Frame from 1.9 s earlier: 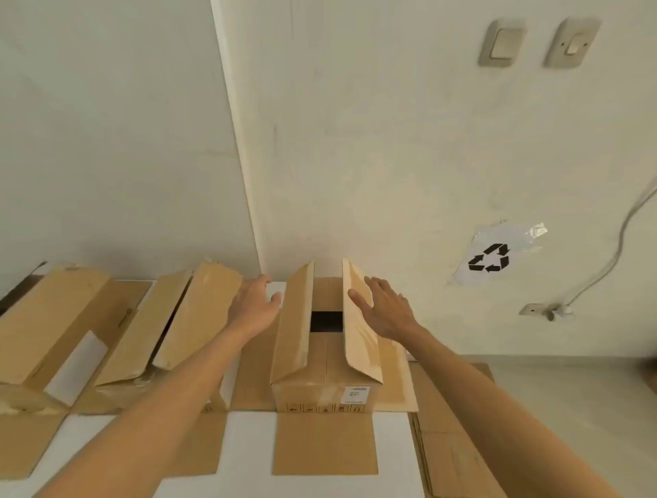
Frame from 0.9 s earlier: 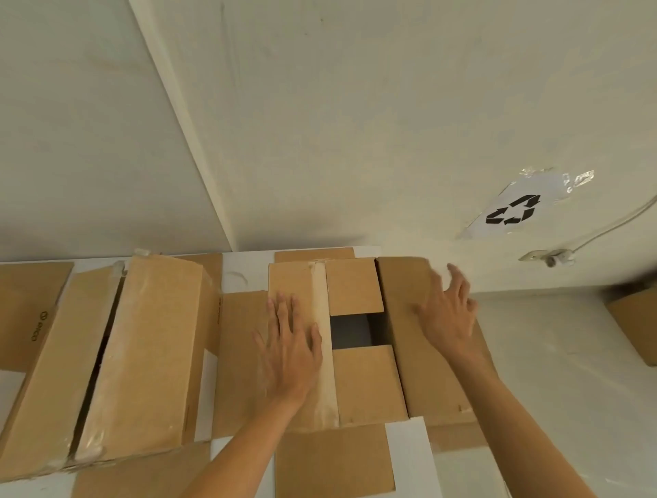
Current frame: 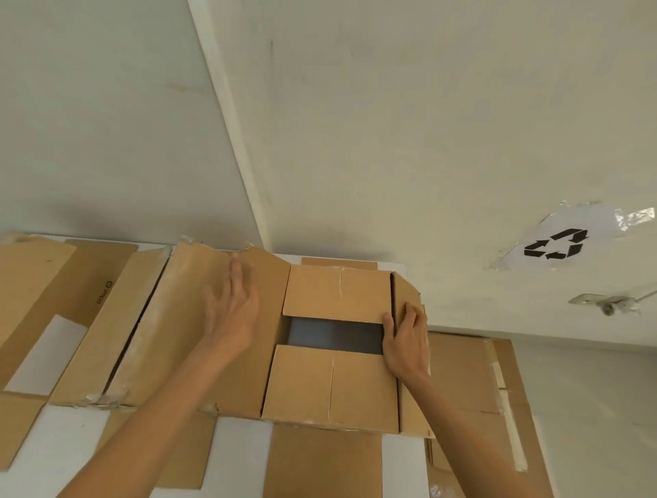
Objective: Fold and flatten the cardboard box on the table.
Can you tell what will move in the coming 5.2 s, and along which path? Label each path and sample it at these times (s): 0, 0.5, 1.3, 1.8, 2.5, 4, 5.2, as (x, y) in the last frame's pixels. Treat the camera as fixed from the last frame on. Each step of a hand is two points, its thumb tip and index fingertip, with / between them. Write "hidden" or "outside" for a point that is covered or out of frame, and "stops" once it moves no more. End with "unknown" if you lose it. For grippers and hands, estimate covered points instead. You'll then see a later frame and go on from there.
cardboard box with torn tape marks: (334, 347) (336, 352) (336, 353) (336, 350) (330, 370) (335, 372) (336, 403)
left hand: (247, 308)/(246, 261) (282, 317)/(265, 293) (283, 316)/(268, 294) (284, 316)/(269, 297) (284, 356)/(261, 319) (262, 309)/(262, 293) (301, 435)/(312, 402)
right hand: (388, 314)/(408, 305) (375, 315)/(374, 289) (358, 265)/(373, 278) (371, 307)/(367, 291) (313, 460)/(329, 403) (421, 357)/(428, 339) (362, 299)/(349, 288)

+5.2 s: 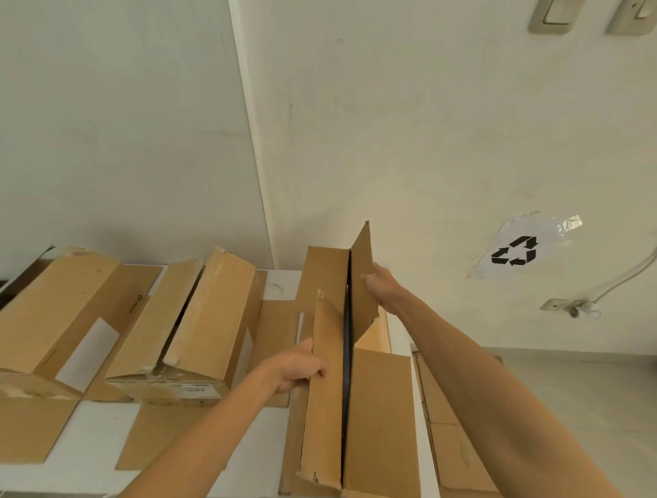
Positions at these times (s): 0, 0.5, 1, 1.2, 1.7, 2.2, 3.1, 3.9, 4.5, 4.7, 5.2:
cardboard box with torn tape marks: (347, 365) (339, 358) (333, 352) (327, 337) (326, 314) (346, 341) (357, 359) (356, 357) (356, 360) stops
left hand: (323, 378)/(329, 357) (341, 331)/(320, 323) (308, 318)/(312, 314) (293, 302)/(296, 306) (265, 282)/(284, 285) (284, 315)/(286, 319) (299, 338)/(289, 341) (335, 347)/(329, 327) (342, 304)/(342, 289) (343, 303)/(342, 289) (303, 347)/(294, 327)
right hand: (363, 280)/(352, 273) (346, 268)/(336, 281) (341, 278)/(329, 291) (361, 273)/(357, 277) (381, 284)/(370, 302) (398, 296)/(410, 301) (402, 323)/(420, 324) (376, 355)/(391, 340) (370, 303)/(377, 288) (376, 352)/(384, 332) (393, 353)/(405, 335)

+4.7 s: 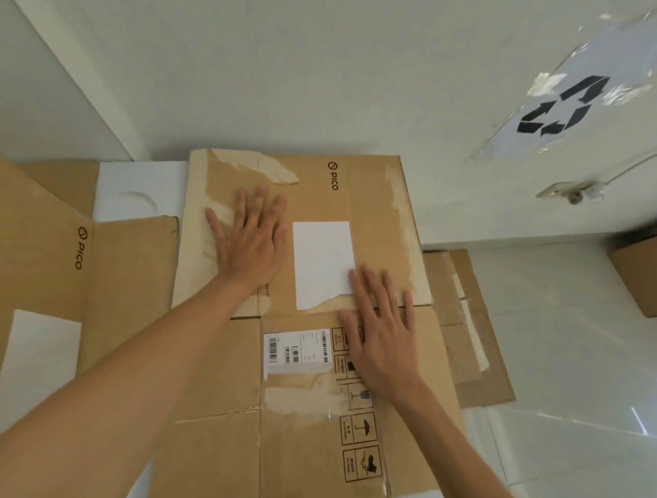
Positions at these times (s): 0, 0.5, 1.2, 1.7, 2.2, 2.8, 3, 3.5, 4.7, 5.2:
cardboard box with torn tape marks: (306, 320) (310, 332) (313, 333) (343, 349) outside outside outside outside (467, 361) (444, 339)
left hand: (281, 221)/(276, 194) (206, 322)/(183, 283) (214, 311)/(178, 305) (206, 319)/(180, 323) outside unknown
right hand: (348, 308)/(359, 270) (379, 309)/(397, 273) (385, 309)/(439, 311) (483, 315)/(500, 294) outside unknown

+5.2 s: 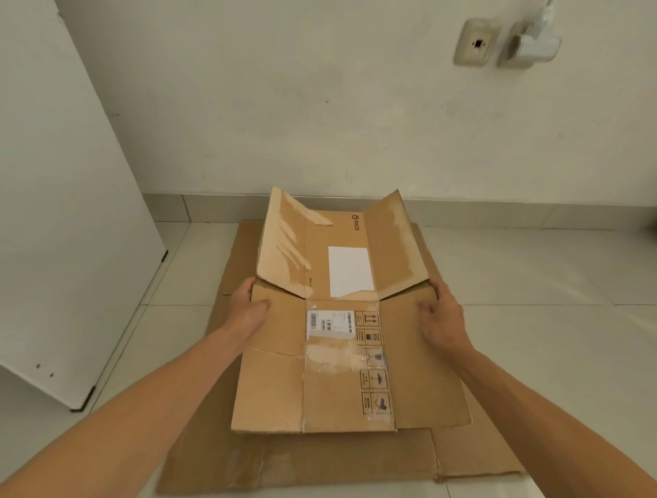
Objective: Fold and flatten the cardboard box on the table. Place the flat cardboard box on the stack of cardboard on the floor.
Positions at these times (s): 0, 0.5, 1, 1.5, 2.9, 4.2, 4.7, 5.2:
cardboard box with torn tape marks: (343, 310) (344, 310) (342, 297) (339, 196) stops
left hand: (267, 301)/(261, 279) (284, 340)/(254, 296) (275, 330)/(270, 305) (276, 265)/(266, 226) unknown
right hand: (422, 298)/(429, 280) (400, 332)/(426, 298) (392, 318)/(411, 300) (405, 241)/(429, 232) unknown

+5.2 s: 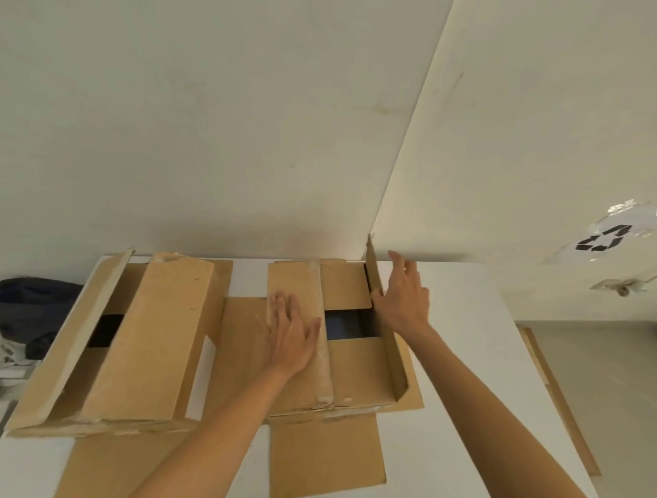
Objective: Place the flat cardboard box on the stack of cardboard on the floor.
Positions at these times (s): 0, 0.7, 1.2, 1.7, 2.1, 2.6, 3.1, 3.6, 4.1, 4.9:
brown cardboard box with white labels: (334, 337) (319, 339) (320, 338) (323, 339) (321, 339) (322, 343) (327, 333) (321, 332) stops
left hand: (317, 316)/(288, 291) (300, 304)/(279, 276) (278, 316)/(253, 293) (270, 323)/(254, 299) (269, 324)/(255, 299) (270, 323)/(256, 299) (266, 324)/(256, 303) (255, 358)/(249, 333) (276, 381)/(250, 345) (239, 338)/(212, 326)
right hand: (378, 290)/(392, 255) (371, 325)/(379, 301) (370, 323)/(384, 302) (354, 272)/(371, 250) (340, 268)/(344, 243) (347, 265)/(342, 262) (324, 324)/(333, 342) (318, 389)/(323, 375) (315, 421)/(324, 405) (396, 335)/(428, 312)

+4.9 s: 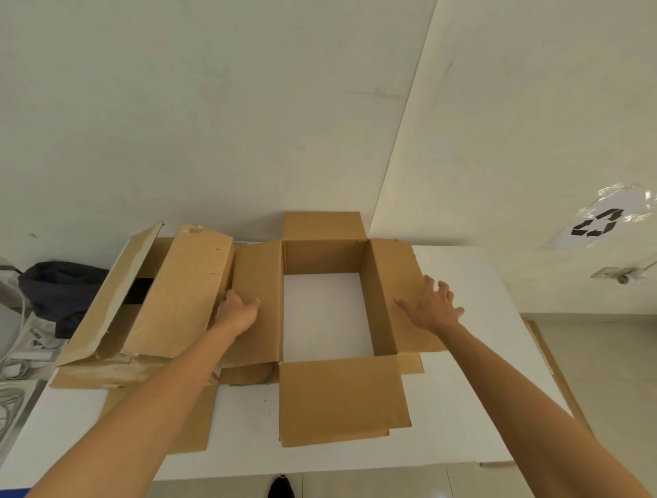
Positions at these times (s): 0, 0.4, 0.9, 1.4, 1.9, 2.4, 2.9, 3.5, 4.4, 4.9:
brown cardboard box with white labels: (328, 313) (327, 312) (329, 314) (358, 313) (349, 338) (344, 329) (333, 277) (347, 312) (367, 339) (365, 338)
left hand: (256, 299)/(231, 291) (253, 278)/(240, 272) (265, 277)/(263, 258) (329, 313)/(344, 268) (326, 348)/(337, 302) (327, 276)/(321, 272) (267, 231)/(282, 234) (261, 278)/(268, 279) (316, 335)/(312, 314) (343, 340)/(336, 317)
right hand: (397, 297)/(427, 279) (399, 289)/(424, 281) (396, 281)/(400, 268) (401, 233)/(388, 230) (360, 255)/(362, 255) (357, 249)/(340, 264) (404, 243)/(435, 251) (407, 279)/(411, 278) (407, 327)/(424, 302) (373, 321)/(381, 301)

